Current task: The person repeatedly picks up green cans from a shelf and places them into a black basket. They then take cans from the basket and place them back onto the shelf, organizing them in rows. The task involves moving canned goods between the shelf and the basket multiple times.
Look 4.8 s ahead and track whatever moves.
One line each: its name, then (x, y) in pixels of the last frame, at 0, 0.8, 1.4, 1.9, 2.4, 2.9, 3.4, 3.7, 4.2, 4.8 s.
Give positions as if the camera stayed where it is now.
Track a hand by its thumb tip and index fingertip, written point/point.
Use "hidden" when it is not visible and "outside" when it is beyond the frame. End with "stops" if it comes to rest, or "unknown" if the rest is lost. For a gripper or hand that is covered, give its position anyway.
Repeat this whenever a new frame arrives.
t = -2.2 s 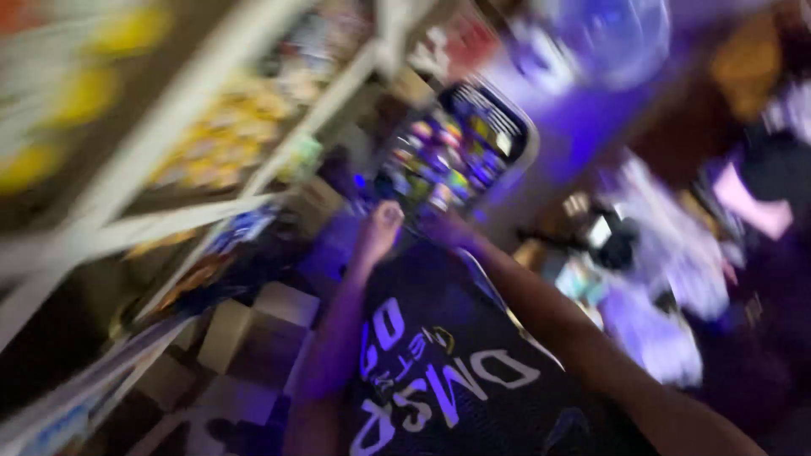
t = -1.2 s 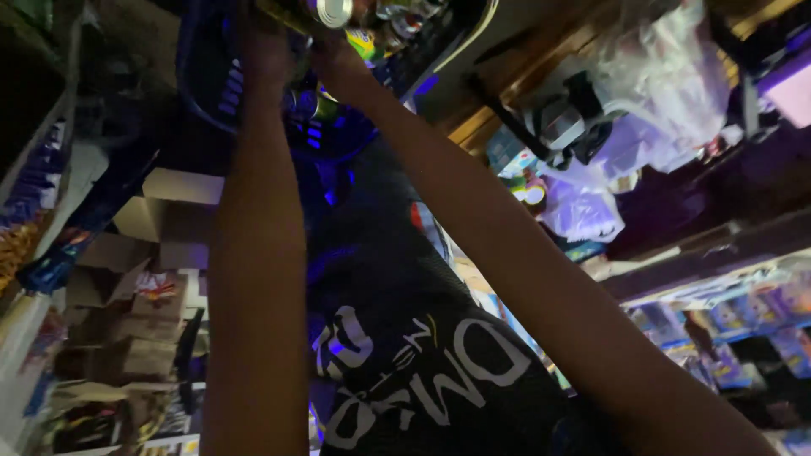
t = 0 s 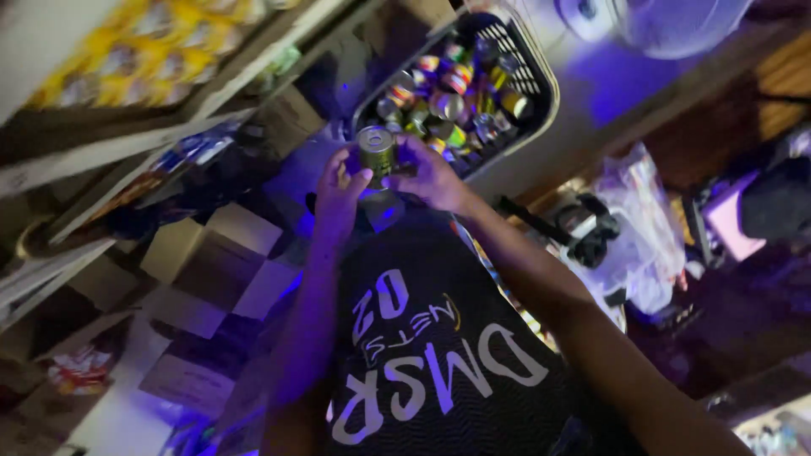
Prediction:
small olive-green can: (376, 153) outside outside outside outside outside stops
left hand: (367, 174)/(354, 151) outside outside outside outside outside (376, 183)/(373, 179) (424, 169)/(419, 162) (458, 142)/(453, 126) (459, 138)/(462, 146)
right hand: (387, 185)/(384, 144) outside outside outside outside (126, 244)/(109, 225) (441, 179)/(438, 175) (441, 175)/(444, 172) (471, 137)/(490, 123) (478, 128)/(495, 117)

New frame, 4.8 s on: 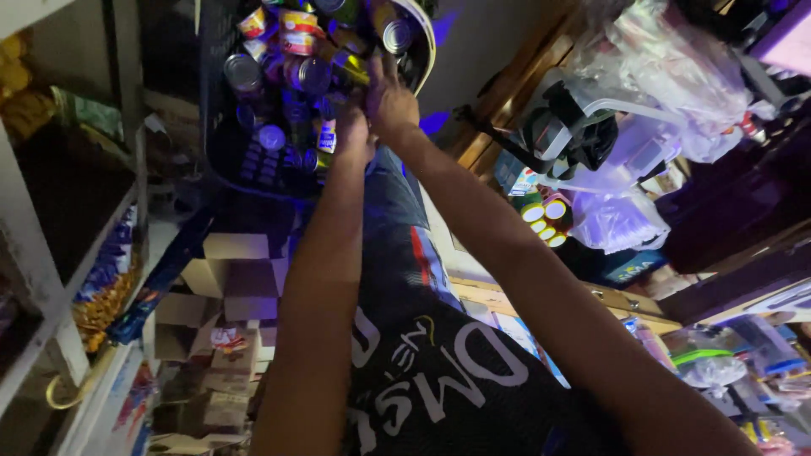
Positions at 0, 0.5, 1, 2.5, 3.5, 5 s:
small olive-green can: (354, 70) (347, 165) (198, 321) outside outside hidden
left hand: (359, 92)/(371, 96) (316, 158)/(313, 136) (228, 313)/(205, 288) outside outside (327, 123)/(310, 102)
right hand: (362, 91)/(379, 57) (363, 168)/(351, 135) (237, 321)/(211, 290) outside outside (345, 126)/(343, 106)

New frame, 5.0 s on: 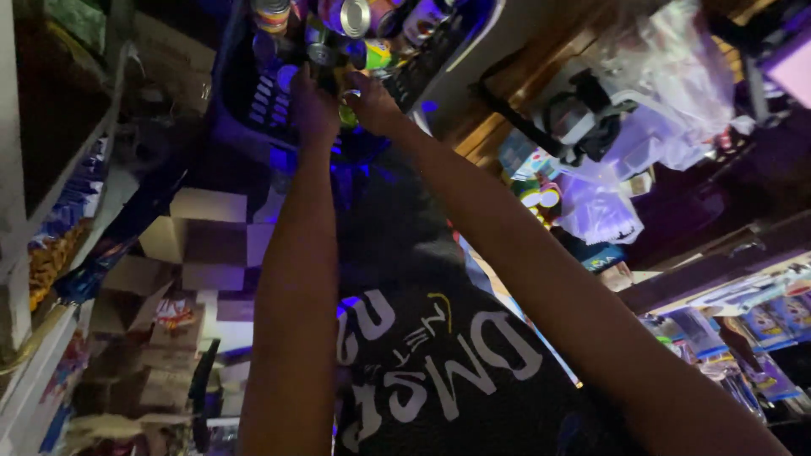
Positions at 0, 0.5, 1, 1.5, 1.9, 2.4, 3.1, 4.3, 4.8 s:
small olive-green can: hidden (312, 85) (303, 120) (201, 235) (32, 436) outside outside outside outside
left hand: (326, 89)/(310, 63) (327, 90)/(293, 65) (300, 142)/(292, 128) (228, 245)/(198, 213) (97, 412)/(37, 400) outside outside unknown
right hand: (346, 97)/(346, 74) (336, 107)/(328, 84) (312, 152)/(311, 110) (224, 286)/(205, 235) (89, 452)/(22, 435) outside outside (180, 264)/(168, 249) (345, 154)/(348, 140)

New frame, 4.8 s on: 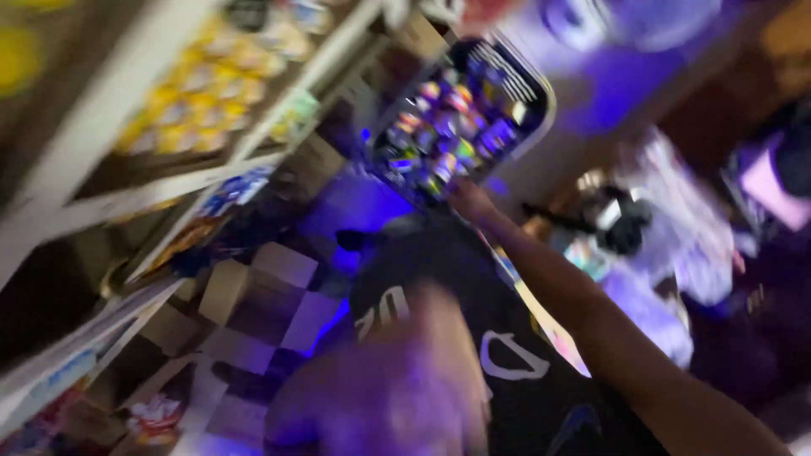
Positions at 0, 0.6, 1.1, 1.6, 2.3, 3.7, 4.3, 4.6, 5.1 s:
small olive-green can: hidden hidden (404, 159) (422, 152) (412, 158) outside outside outside outside
left hand: (413, 317)/(415, 298) (409, 180)/(405, 176) (399, 167)/(386, 160) (423, 171)/(409, 154) (417, 184)/(397, 165) outside outside outside outside
right hand: (448, 197)/(450, 191) (438, 177)/(438, 169) (414, 188)/(411, 174) (425, 162)/(421, 159) (421, 176)/(412, 151) outside outside outside outside

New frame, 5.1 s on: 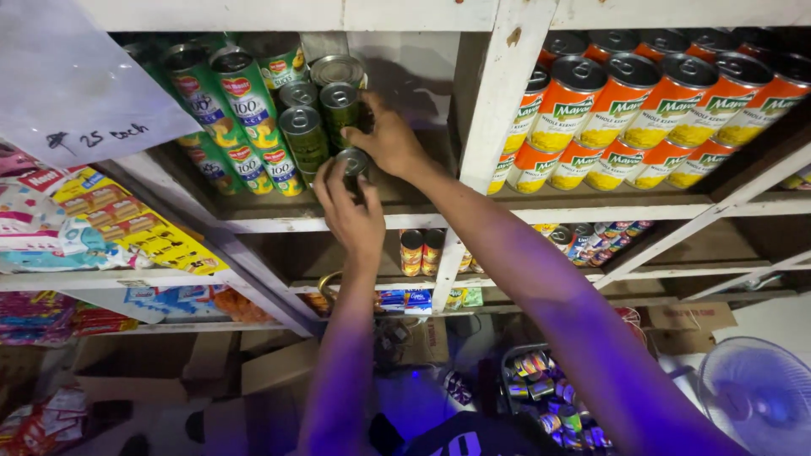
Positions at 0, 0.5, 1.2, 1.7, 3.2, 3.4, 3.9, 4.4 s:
small olive-green can: hidden hidden hidden hidden hidden (488, 409) (518, 401) (557, 387)
left hand: (361, 179)/(342, 158) (362, 182)/(340, 171) (372, 175)/(344, 168) (371, 173)/(343, 171) (508, 407)/(512, 389) (501, 401)/(501, 388) (541, 392)/(530, 375) (574, 375)/(574, 366)
right hand: (345, 134)/(358, 95) (348, 133)/(358, 96) (348, 144)/(366, 100) (383, 172)/(373, 165) (521, 422)/(523, 410) (509, 421)/(514, 410) (552, 414)/(555, 400) (587, 392)/(590, 380)

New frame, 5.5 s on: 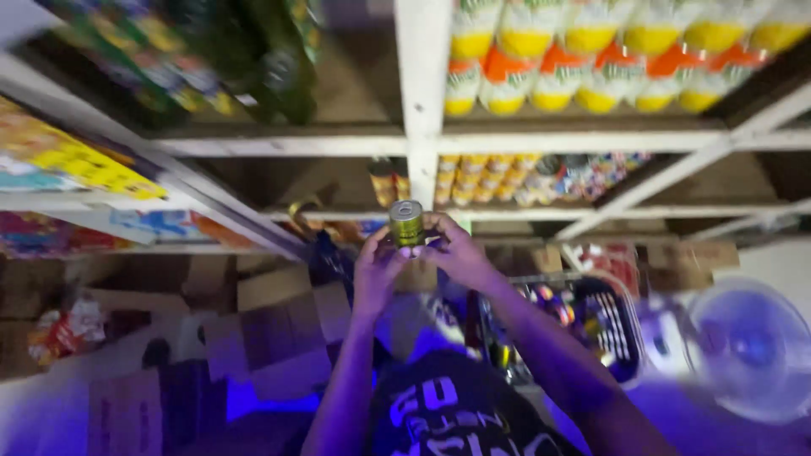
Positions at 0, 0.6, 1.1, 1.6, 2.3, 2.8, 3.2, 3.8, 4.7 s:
small olive-green can: (407, 224) (304, 64) (288, 40) (290, 38) (291, 40) (280, 48) hidden hidden hidden
left hand: (406, 252)/(394, 227) (284, 121)/(265, 98) (288, 98)/(247, 85) (289, 90)/(251, 82) (293, 92)/(257, 82) (348, 227)/(337, 218) (456, 316)/(452, 313) (505, 349)/(504, 344) (496, 330)/(506, 314)
right hand: (417, 251)/(418, 220) (296, 110)/(299, 61) (273, 78)/(284, 29) (272, 76)/(281, 25) (277, 86)/(292, 42) (430, 265)/(430, 253) (499, 380)/(501, 380) (525, 375)/(525, 373) (508, 348)/(509, 339)

